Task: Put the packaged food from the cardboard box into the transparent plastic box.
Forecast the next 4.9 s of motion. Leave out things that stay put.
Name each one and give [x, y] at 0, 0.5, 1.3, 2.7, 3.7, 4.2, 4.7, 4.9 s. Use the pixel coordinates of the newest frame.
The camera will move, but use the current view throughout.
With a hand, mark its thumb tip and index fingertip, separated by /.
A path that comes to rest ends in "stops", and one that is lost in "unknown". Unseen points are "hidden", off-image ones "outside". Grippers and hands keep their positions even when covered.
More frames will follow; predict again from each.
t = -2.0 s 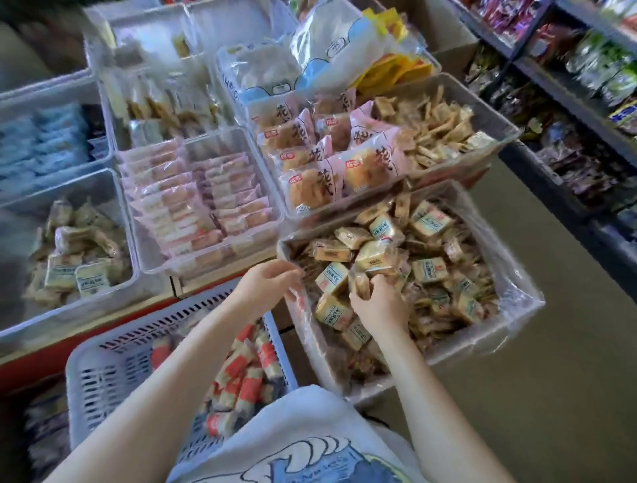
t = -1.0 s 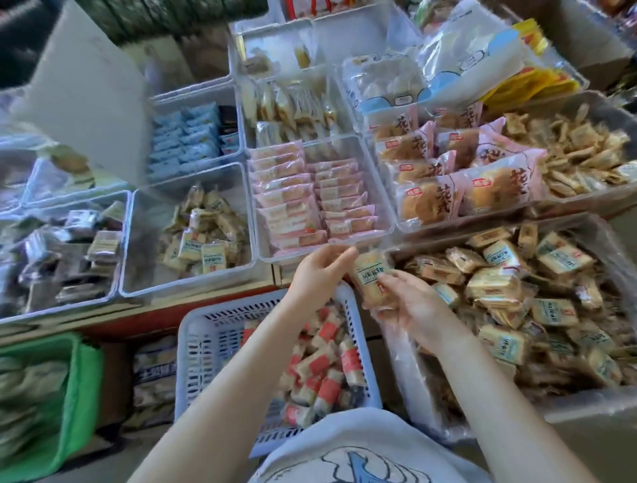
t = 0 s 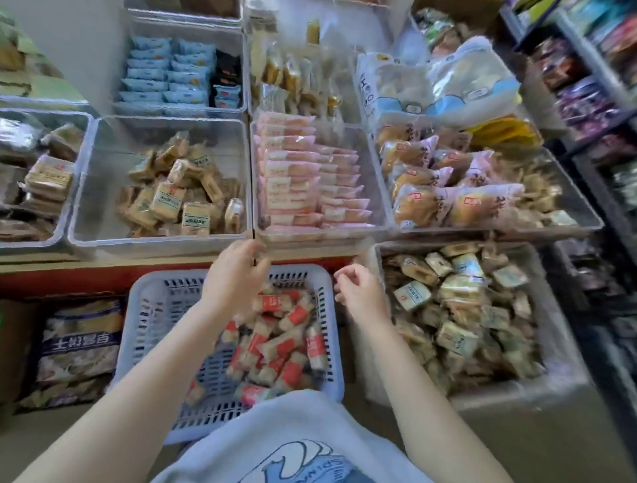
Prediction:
wrapped cracker packet with green label: hidden [410, 335] [270, 246] hidden hidden hidden hidden hidden
wrapped cracker packet with green label: [412, 295] [412, 295] [412, 295] [408, 282] [212, 215] stops
wrapped cracker packet with green label: [463, 289] [463, 289] [463, 289] [463, 289] [463, 289] [454, 292] [420, 292] [409, 283]
wrapped cracker packet with green label: hidden hidden hidden hidden hidden hidden [391, 313] [408, 310]
left hand: [265, 258]/[264, 249] [378, 302]/[386, 307] [235, 256]/[241, 258] [377, 292]/[377, 296] [263, 260]/[267, 261] [394, 294]/[398, 298] [436, 288]/[418, 279] [411, 274]/[408, 278]
right hand: [341, 276]/[335, 280] [406, 347]/[402, 323] [270, 243]/[272, 253] [411, 304]/[429, 269] [303, 253]/[297, 255] [456, 307]/[467, 284] [440, 299]/[420, 299] [454, 302]/[434, 303]

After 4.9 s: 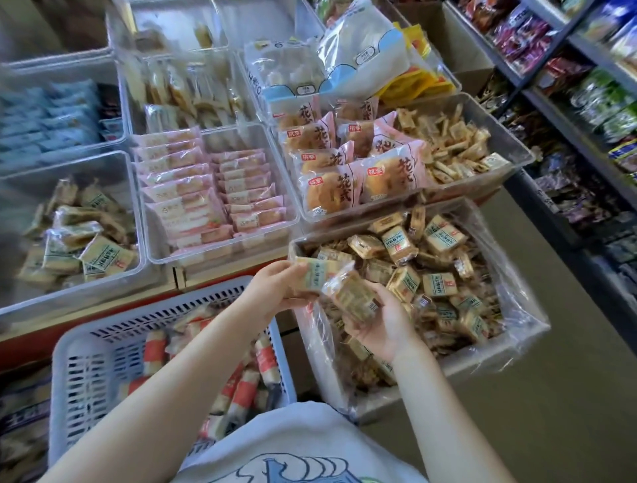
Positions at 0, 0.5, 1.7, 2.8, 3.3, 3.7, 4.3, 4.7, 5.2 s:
wrapped cracker packet with green label: [315, 275] [311, 284] [101, 263] stops
wrapped cracker packet with green label: [352, 296] [360, 283] [330, 261] [195, 269] [86, 227] stops
wrapped cracker packet with green label: hidden hidden hidden [317, 294] [317, 294] [344, 287] [249, 267] [52, 220] [13, 253]
left hand: [307, 266]/[310, 270] [297, 270]/[301, 276] [199, 296]/[178, 251] [153, 267]/[159, 274] [162, 278]/[155, 259] [290, 289]/[291, 259] [248, 272]/[245, 281] [35, 233]/[60, 237] [239, 292]/[246, 286]
right hand: [359, 284]/[341, 289] [372, 286]/[360, 290] [319, 281]/[321, 265] [204, 252]/[188, 290] [265, 280]/[265, 287] [346, 297]/[355, 297] [304, 272]/[287, 288] [238, 284]/[227, 297] [297, 284]/[294, 291]

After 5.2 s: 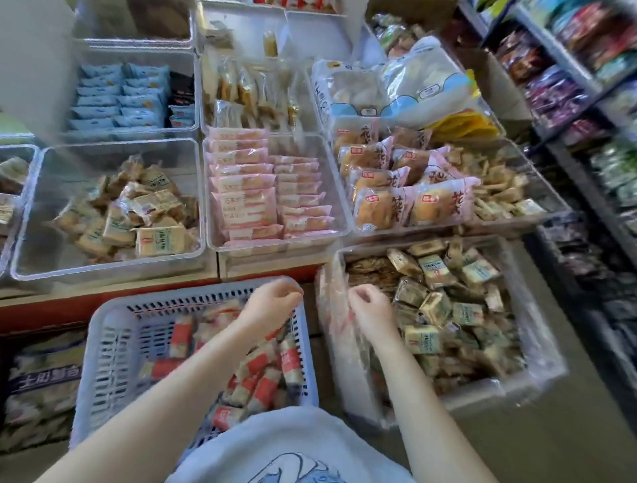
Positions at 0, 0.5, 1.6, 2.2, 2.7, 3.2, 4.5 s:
wrapped cracker packet with green label: [423, 340] [426, 336] [367, 348] [372, 344] [235, 282] [180, 208] [194, 212]
wrapped cracker packet with green label: hidden hidden hidden [419, 314] [419, 314] [419, 314] [378, 296]
left hand: [298, 291]/[301, 287] [363, 340]/[363, 309] [347, 327]/[347, 327] [335, 327]/[322, 318] [158, 286]/[130, 249] [165, 286]/[127, 252] [329, 326]/[332, 310]
right hand: [350, 293]/[346, 299] [416, 344]/[426, 320] [350, 357]/[361, 345] [365, 323]/[359, 326] [242, 272]/[225, 277] [162, 238]/[184, 206] [390, 294]/[362, 296]

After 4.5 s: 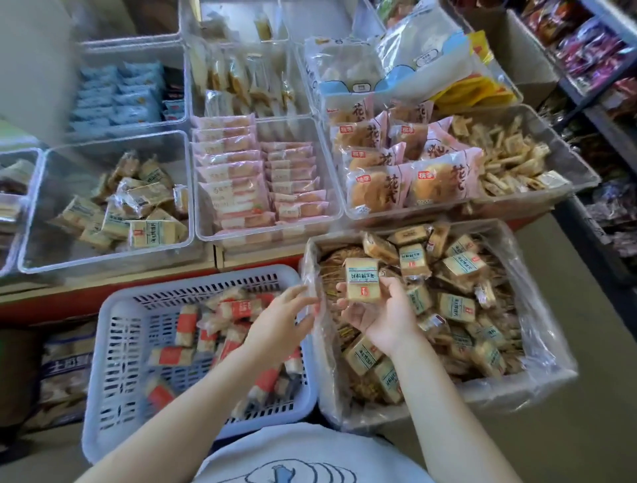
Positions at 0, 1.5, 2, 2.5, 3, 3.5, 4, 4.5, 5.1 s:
wrapped cracker packet with green label: hidden [398, 336] [372, 307] [182, 233] [98, 251] stops
wrapped cracker packet with green label: hidden [408, 300] [408, 300] [408, 300] [408, 300] [408, 300] [404, 300] [337, 281] [121, 216]
left hand: [313, 312]/[317, 296] [318, 311]/[309, 320] [325, 317]/[315, 325] [132, 271]/[95, 242] [113, 294]/[90, 249] [165, 275]/[156, 249] [336, 313]/[318, 275] [310, 278]/[316, 276] [102, 261]/[92, 242]
right hand: [375, 278]/[346, 280] [379, 341]/[395, 330] [379, 319]/[368, 309] [181, 226]/[180, 234] [106, 243]/[89, 246] [221, 250]/[209, 251] [384, 312]/[405, 286] [351, 279]/[324, 279] [128, 216]/[126, 208]

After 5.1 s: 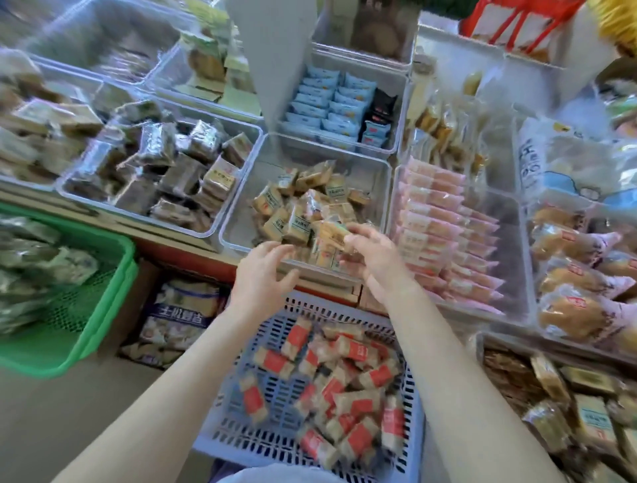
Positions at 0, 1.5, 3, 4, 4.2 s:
wrapped cracker packet with green label: hidden [480, 458] [290, 182] stops
wrapped cracker packet with green label: hidden hidden hidden [572, 461] [543, 443]
left hand: [296, 268]/[290, 244] [473, 433]/[464, 432] [313, 302]/[310, 273] [556, 481]/[561, 427] [591, 466]/[559, 428]
right hand: [344, 241]/[342, 231] [481, 480]/[512, 460] [386, 299]/[379, 301] outside/[555, 469] [559, 444]/[531, 464]

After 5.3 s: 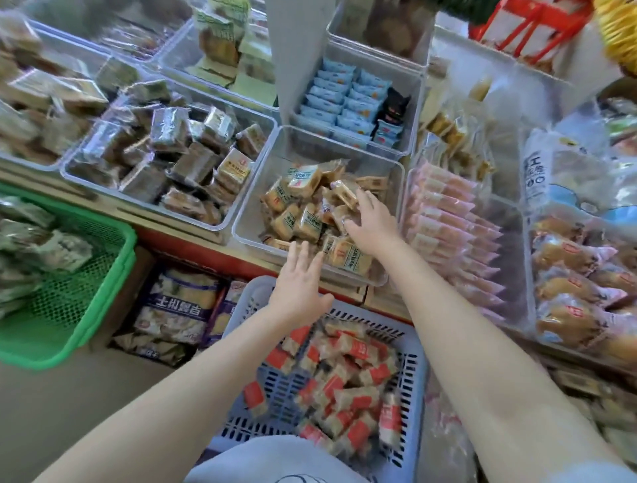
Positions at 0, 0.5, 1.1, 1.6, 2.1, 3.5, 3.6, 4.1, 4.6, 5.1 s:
wrapped cracker packet with green label: hidden [522, 394] [546, 408] [422, 284] [331, 194] [332, 189] stops
wrapped cracker packet with green label: [541, 380] [541, 380] [541, 380] [541, 380] hidden [564, 386] [572, 391] [387, 272] [265, 226] [260, 231]
left hand: [330, 291]/[319, 248] [462, 385]/[461, 353] [486, 412]/[487, 377] [354, 259]/[340, 229] [341, 257]/[323, 245] [496, 406]/[489, 371] [506, 392]/[499, 369] [369, 264]/[356, 243] [245, 278]/[230, 228] [334, 295]/[330, 290]
right hand: [348, 217]/[361, 189] [520, 403]/[519, 389] [583, 420]/[562, 409] [442, 280]/[426, 276] [330, 202]/[332, 182] [559, 387]/[552, 388] [569, 387]/[551, 382] [399, 279]/[404, 268] [257, 219]/[268, 219] [375, 298]/[362, 302]

